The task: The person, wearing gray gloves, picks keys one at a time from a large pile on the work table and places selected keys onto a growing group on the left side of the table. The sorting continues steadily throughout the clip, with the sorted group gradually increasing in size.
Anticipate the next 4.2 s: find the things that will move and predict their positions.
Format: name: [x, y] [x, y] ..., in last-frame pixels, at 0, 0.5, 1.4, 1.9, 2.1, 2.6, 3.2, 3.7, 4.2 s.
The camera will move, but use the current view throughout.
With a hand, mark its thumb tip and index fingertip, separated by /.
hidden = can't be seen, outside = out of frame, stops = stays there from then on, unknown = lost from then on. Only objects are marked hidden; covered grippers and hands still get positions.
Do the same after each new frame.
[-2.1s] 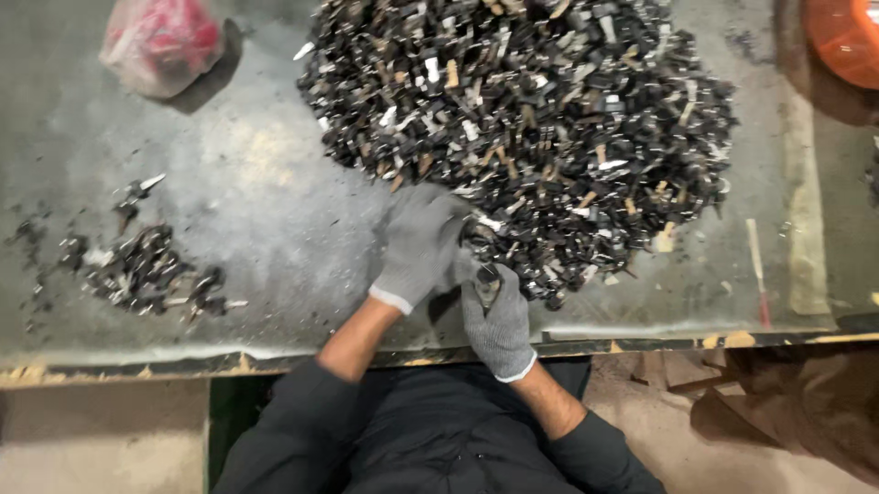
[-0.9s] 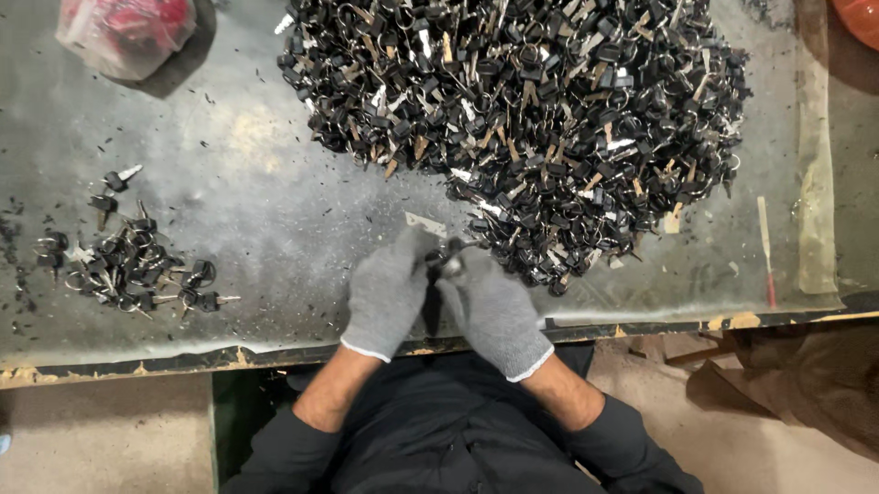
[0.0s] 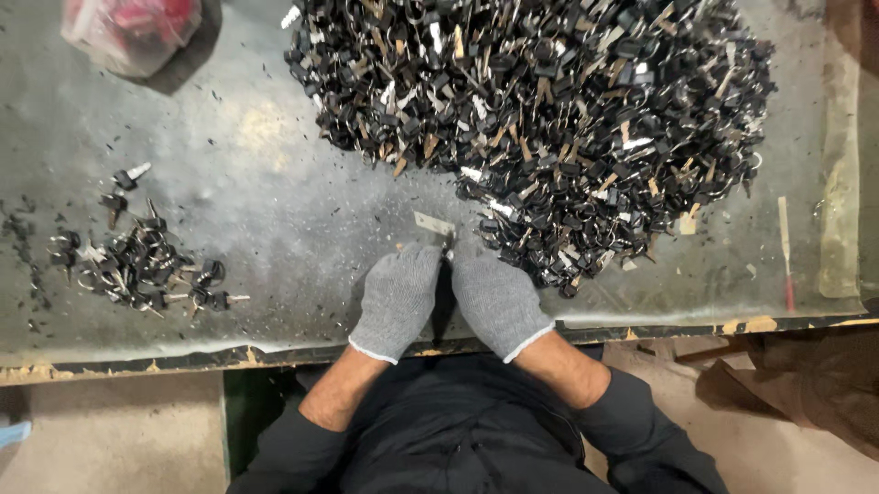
small metal scraper blade: [449, 252] [445, 243] [451, 256] [450, 255] [455, 255] [460, 287] [455, 274] [437, 270] hidden
black-headed keys on a ring: [446, 242] [439, 227] [440, 243] [440, 242] [446, 250] [436, 252] [440, 246] [438, 252] [430, 250]
left hand: [429, 269]/[434, 250] [424, 261]/[423, 229] [424, 265]/[417, 256] [429, 273]/[430, 264] [435, 274]/[428, 272] [417, 264]/[419, 233] [435, 268]/[417, 249] [418, 276]/[419, 264] [418, 269]/[417, 249]
right hand: [464, 267]/[470, 231] [455, 269]/[454, 234] [463, 281]/[468, 239] [449, 273]/[456, 239] [452, 285]/[463, 257] [464, 298]/[464, 272] [451, 287]/[463, 247] [453, 277]/[462, 270] [453, 274]/[450, 256]

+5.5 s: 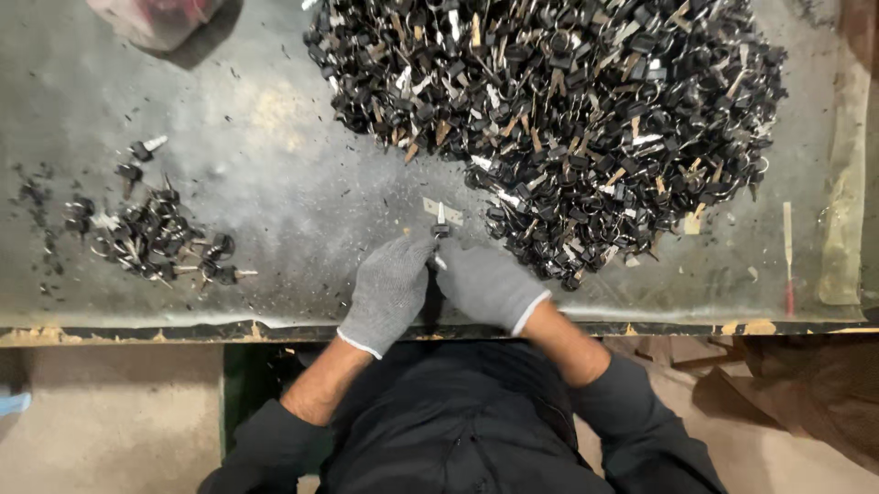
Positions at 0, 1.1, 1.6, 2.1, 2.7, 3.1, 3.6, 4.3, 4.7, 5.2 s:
small metal scraper blade: [439, 262] [455, 251] [463, 255] [483, 256] [464, 273] [464, 266] [457, 263] [446, 252] [444, 249] [448, 245]
black-headed keys on a ring: [439, 231] [444, 242] [176, 189] stops
black-headed keys on a ring: hidden hidden hidden [453, 220] [458, 223] [445, 243] [443, 233] stops
left hand: [419, 265]/[431, 242] [423, 269]/[430, 248] [418, 226]/[418, 223] [439, 212]/[446, 187] [456, 227]/[461, 216] [431, 244]/[425, 205] [439, 258]/[429, 243] [431, 261]/[430, 247] [427, 262]/[428, 245] [428, 259]/[430, 240]
right hand: [444, 276]/[452, 261] [443, 268]/[457, 248] [457, 271]/[473, 223] [470, 271]/[489, 244] [468, 298]/[478, 251] [463, 284]/[472, 243] [453, 283]/[468, 250] [458, 265]/[465, 250] [457, 267]/[463, 238] [464, 258]/[471, 233]

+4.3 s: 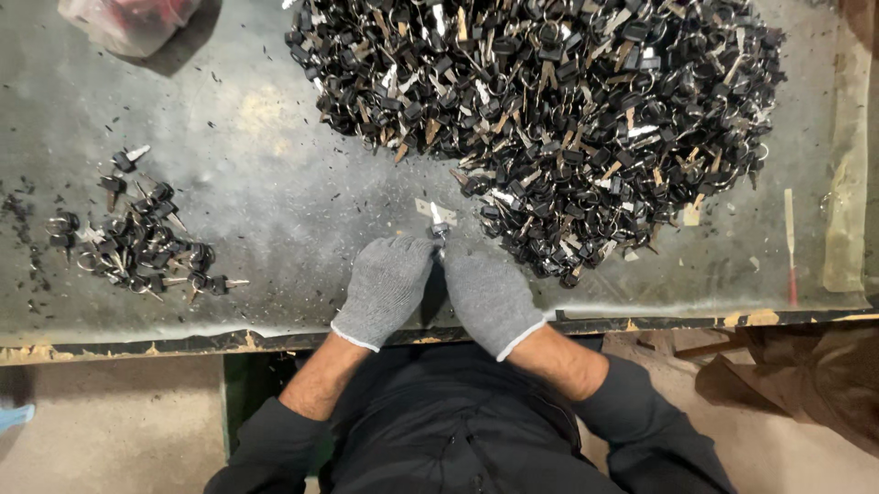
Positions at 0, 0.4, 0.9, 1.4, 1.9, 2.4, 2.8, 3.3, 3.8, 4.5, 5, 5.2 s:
small metal scraper blade: [442, 251] [440, 248] [444, 244] [437, 246] [440, 247] [444, 257] [452, 246] [456, 261] [450, 284] [457, 254] [450, 251] [460, 249]
left hand: [427, 261]/[426, 247] [423, 261]/[424, 244] [424, 258]/[425, 240] [415, 258]/[425, 223] [421, 257]/[424, 228] [429, 268]/[422, 267] [433, 267]/[424, 267] [432, 257]/[418, 249] [453, 250]/[467, 233] [432, 263]/[429, 247] [429, 259]/[430, 237] [430, 258]/[431, 238]
right hand: [455, 264]/[461, 248] [454, 266]/[459, 236] [460, 257]/[467, 231] [443, 258]/[449, 246] [440, 271]/[455, 255] [462, 263]/[471, 254] [445, 278]/[465, 260] [455, 273]/[460, 247] [457, 302]/[469, 287] [451, 272]/[457, 232] [465, 265]/[476, 248] [457, 268]/[468, 243]

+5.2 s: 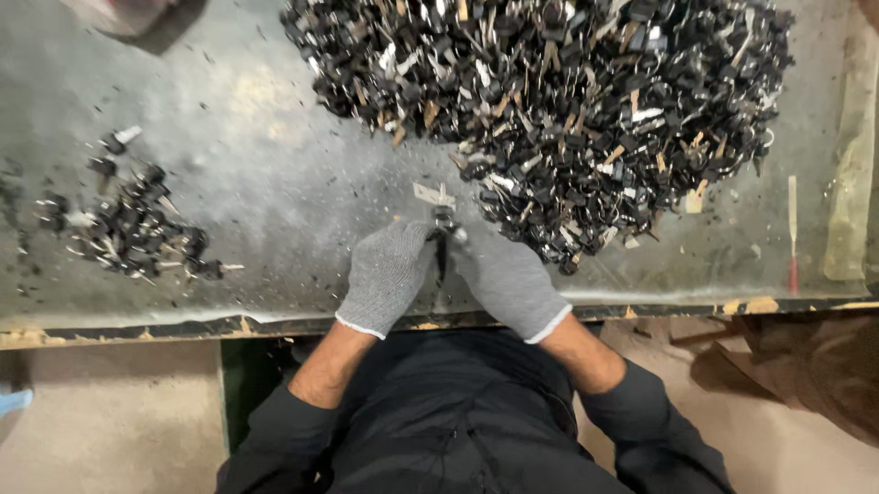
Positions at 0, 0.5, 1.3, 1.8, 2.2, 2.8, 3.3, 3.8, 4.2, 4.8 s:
small metal scraper blade: [459, 236] [451, 238] [466, 222] [447, 250] [447, 243] [446, 245] [458, 246] [444, 231] stops
black-headed keys on a ring: [442, 217] [447, 222] [445, 214] [450, 219] [445, 223] [155, 162] stops
black-headed keys on a ring: hidden hidden hidden hidden hidden [473, 167] [433, 212] [448, 219] [448, 217] [433, 208]
left hand: [429, 246]/[429, 225] [430, 249]/[434, 229] [426, 250]/[424, 227] [424, 253]/[437, 226] [425, 252]/[429, 235] [456, 173]/[478, 142] [426, 234]/[432, 200] [423, 247]/[433, 224] [421, 242]/[429, 222] [420, 244]/[431, 209]
right hand: [455, 255]/[467, 230] [462, 235]/[475, 195] [460, 246]/[473, 236] [464, 260]/[464, 251] [456, 255]/[469, 227] [444, 267]/[459, 234] [459, 268]/[474, 241] [458, 248]/[461, 239] [454, 240]/[464, 226] [457, 251]/[452, 225]

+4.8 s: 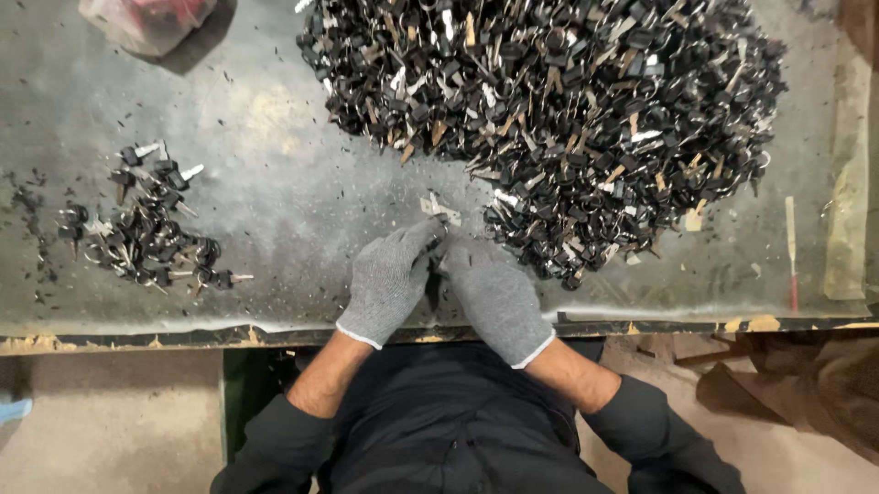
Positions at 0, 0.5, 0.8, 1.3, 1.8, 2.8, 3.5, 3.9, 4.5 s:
small metal scraper blade: [453, 245] [455, 244] [451, 265] [449, 247] [454, 258] [458, 252] [449, 251] [463, 261] [462, 255]
black-headed keys on a ring: [438, 224] [441, 231] [451, 244] [443, 238] [452, 229] [454, 236] [445, 229] [450, 253] [441, 250]
left hand: [424, 258]/[436, 225] [428, 265]/[431, 244] [430, 265]/[423, 265] [437, 268]/[425, 272] [448, 243]/[446, 211] [433, 260]/[437, 244] [430, 265]/[446, 236] [437, 262]/[427, 260] [431, 266]/[428, 265]
right hand: [461, 266]/[457, 240] [460, 257]/[462, 245] [466, 274]/[469, 262] [447, 267]/[459, 249] [464, 285]/[474, 280] [460, 274]/[474, 262] [459, 260]/[467, 249] [466, 279]/[475, 252] [460, 271]/[470, 246]

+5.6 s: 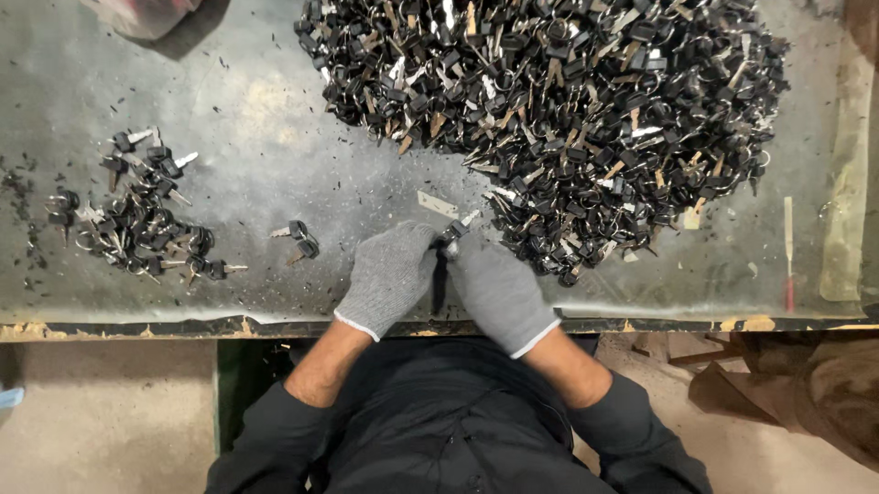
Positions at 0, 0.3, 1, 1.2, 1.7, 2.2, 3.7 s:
left hand: [432, 256]/[432, 241] [435, 255]/[434, 241] [433, 252]/[430, 223] [432, 256]/[436, 237] [433, 240]/[433, 228] [429, 248]/[430, 238] [430, 264]/[424, 259]
right hand: [454, 267]/[469, 249] [466, 270]/[475, 258] [458, 261]/[470, 252] [462, 251]/[480, 246] [451, 257]/[466, 236] [467, 251]/[471, 222] [467, 274]/[466, 254]

